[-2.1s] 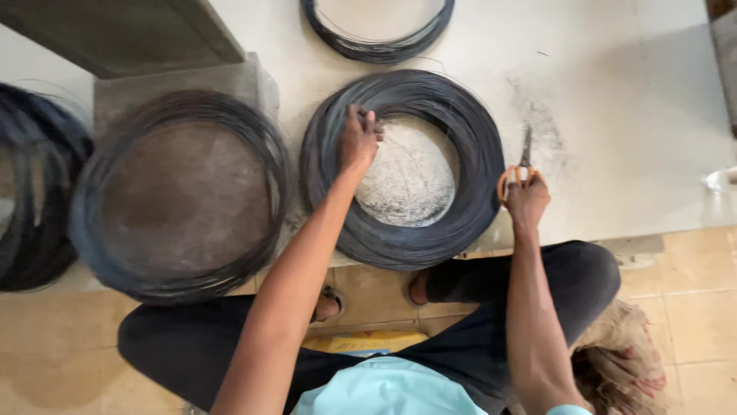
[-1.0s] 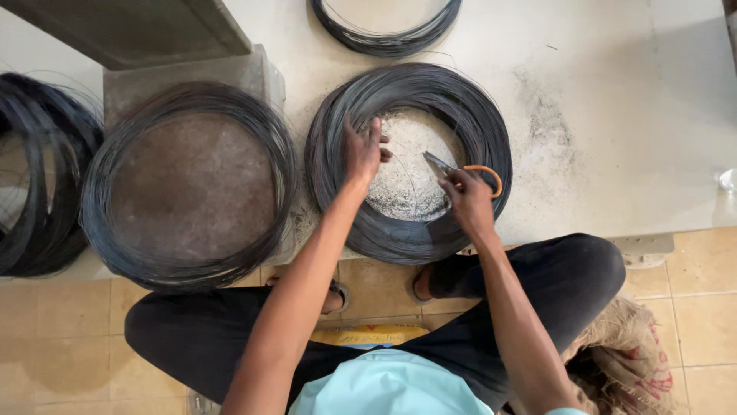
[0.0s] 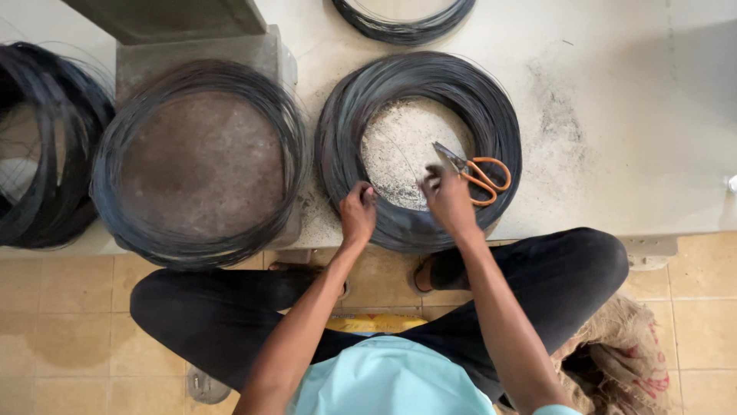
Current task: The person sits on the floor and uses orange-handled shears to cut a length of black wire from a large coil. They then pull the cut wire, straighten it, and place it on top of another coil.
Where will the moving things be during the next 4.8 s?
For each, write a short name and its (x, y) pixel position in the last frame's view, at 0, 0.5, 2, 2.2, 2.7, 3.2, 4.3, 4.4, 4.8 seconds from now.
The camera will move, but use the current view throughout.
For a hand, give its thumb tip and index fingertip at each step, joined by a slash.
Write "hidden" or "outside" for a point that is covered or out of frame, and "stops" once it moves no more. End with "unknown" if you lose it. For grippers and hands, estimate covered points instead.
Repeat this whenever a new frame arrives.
left hand: (370, 192)/(376, 191) (356, 169)/(357, 167) (429, 243)/(444, 222) (431, 228)/(446, 217) (364, 153)/(338, 137) (357, 145)/(350, 134) (347, 129)/(343, 121) (353, 130)/(351, 118) (364, 144)/(359, 123)
right hand: (420, 182)/(429, 169) (436, 192)/(434, 192) (445, 175)/(445, 160) (511, 171)/(484, 166) (488, 189)/(486, 171) (368, 75)/(375, 93) (531, 127)/(528, 120) (522, 138)/(521, 127) (437, 199)/(441, 176)

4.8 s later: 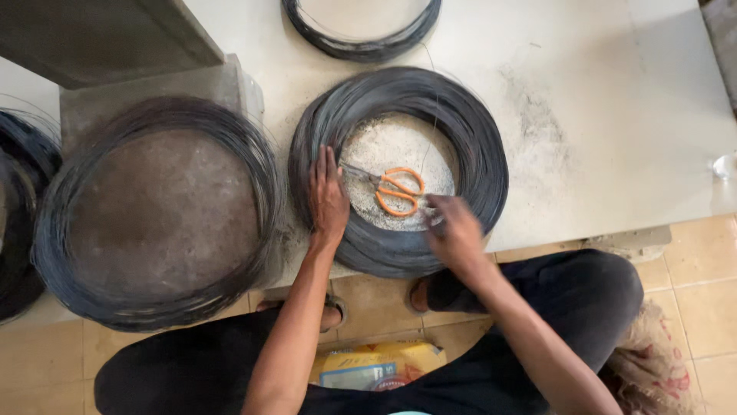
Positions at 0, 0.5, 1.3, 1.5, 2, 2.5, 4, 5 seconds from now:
left hand: (340, 169)/(331, 148) (345, 187)/(335, 164) (342, 192)/(338, 167) (374, 201)/(376, 180) (459, 256)/(455, 240) (456, 268)/(452, 246) (385, 261)/(386, 260) (347, 224)/(333, 223)
right hand: (424, 220)/(426, 195) (427, 182)/(440, 163) (467, 185)/(474, 179) (467, 190)/(465, 182) (489, 198)/(507, 199) (501, 197)/(513, 201) (471, 240)/(467, 253) (415, 271)/(419, 262)

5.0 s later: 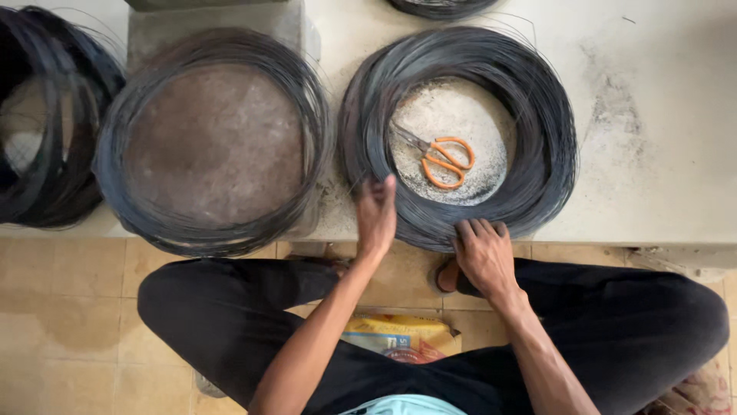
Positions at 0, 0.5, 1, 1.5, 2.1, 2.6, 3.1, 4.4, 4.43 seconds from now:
thin looped bundle of black wire: (468, 137) (466, 134) (488, 141) (478, 140) (481, 134) (481, 121) (508, 128) (513, 97) (514, 97)
left hand: (395, 179)/(378, 180) (398, 180)/(379, 161) (424, 169)/(401, 138) (410, 195)/(388, 173) (399, 199)/(382, 184) (389, 198)/(367, 187) (404, 187)/(386, 174) (407, 194)/(401, 189) (407, 194)/(397, 188)
right hand: (454, 242)/(461, 234) (450, 240)/(456, 233) (470, 242)/(480, 244) (450, 278)/(475, 232) (524, 231)/(533, 240) (530, 221)/(552, 216) (597, 220)/(567, 216) (607, 173)/(619, 157) (605, 173)/(622, 155)

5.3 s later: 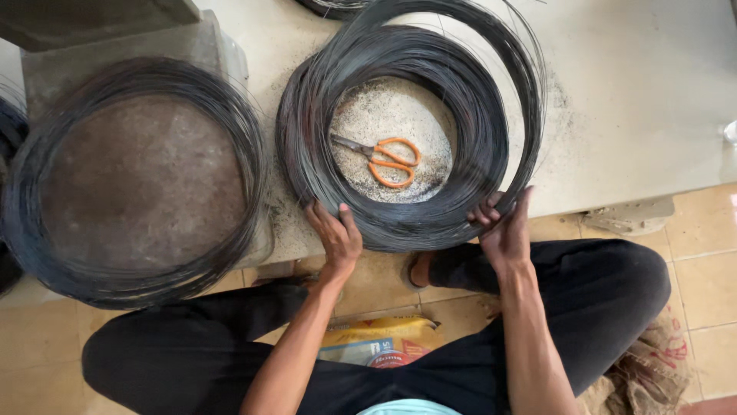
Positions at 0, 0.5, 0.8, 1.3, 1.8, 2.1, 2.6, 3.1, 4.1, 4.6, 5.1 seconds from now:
thin looped bundle of black wire: (423, 121) (419, 139) (421, 137) (421, 133) (417, 131) (417, 130) (412, 128) (411, 129) (419, 133) (433, 128) (430, 129)
left hand: (340, 206)/(325, 198) (417, 224)/(412, 199) (441, 248)/(426, 235) (448, 249)/(431, 238) (449, 245)/(432, 237) (433, 239)/(434, 229) (426, 238)/(437, 232) (422, 240)/(434, 232) (431, 239)/(448, 222) (441, 286)/(441, 226) (418, 275)/(412, 223)
right hand: (532, 187)/(490, 202) (512, 182)/(501, 214) (503, 178)/(499, 212) (497, 176)/(492, 204) (498, 177)/(493, 201) (521, 185)/(491, 179) (454, 182)/(492, 189) (461, 178)/(497, 190) (527, 144)/(513, 152) (549, 165)/(528, 167) (561, 180)/(532, 179)

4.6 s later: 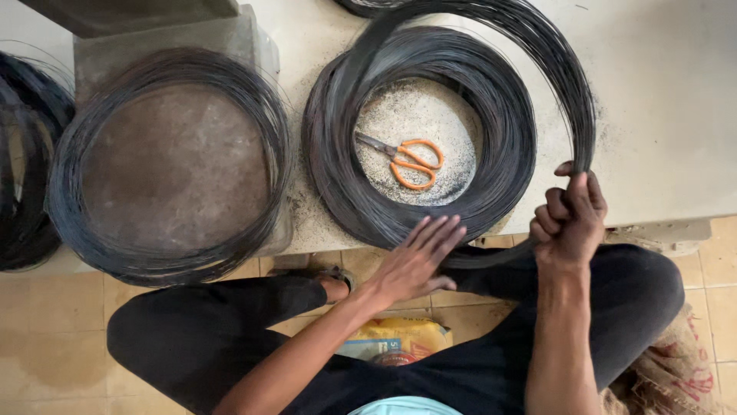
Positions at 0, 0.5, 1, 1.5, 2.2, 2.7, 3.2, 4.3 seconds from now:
thin looped bundle of black wire: (463, 129) (460, 130) (468, 125) (463, 129) (478, 121) (450, 83) (438, 96) (455, 94)
left hand: (459, 289)/(464, 229) (436, 276)/(433, 224) (427, 261)/(428, 257) (403, 249)/(425, 233) (428, 210)/(412, 226) (398, 204)/(414, 188) (397, 228)/(405, 210) (400, 136)/(338, 104)
right hand: (583, 174)/(560, 174) (596, 190)/(564, 187) (620, 181)/(586, 179) (592, 159)/(573, 163) (611, 113)/(601, 120) (566, 79)/(558, 80) (552, 93)/(545, 95) (572, 107)/(557, 122)

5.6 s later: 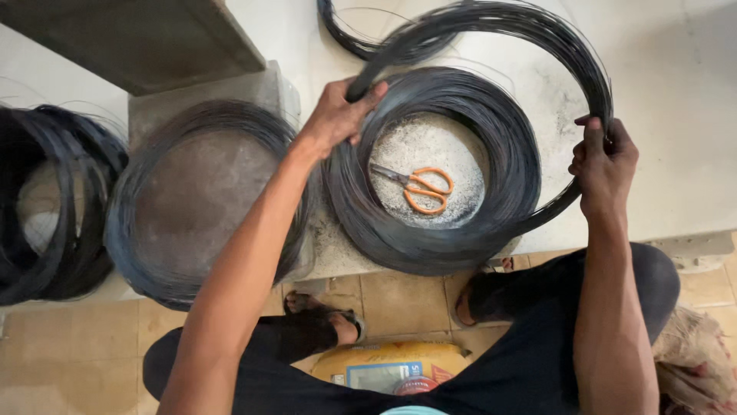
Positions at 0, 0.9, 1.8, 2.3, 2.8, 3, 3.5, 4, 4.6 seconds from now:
thin looped bundle of black wire: (476, 123) (422, 154) (448, 162) (441, 160) (435, 171) (431, 175) (423, 178) (429, 172) (425, 177)
left hand: (385, 89)/(383, 92) (371, 81)/(367, 88) (420, 284)/(426, 278) (408, 267)/(400, 258) (402, 261)/(406, 260) (393, 269)/(400, 261) (376, 264)/(395, 253) (379, 254)/(378, 255) (381, 237)/(377, 228)
right hand: (593, 117)/(579, 128) (433, 261)/(433, 243) (474, 218)/(484, 205) (467, 216)/(473, 210) (454, 231)/(462, 218) (452, 238)/(461, 223) (435, 254)/(438, 229) (435, 272)/(429, 245) (452, 257)/(444, 233)

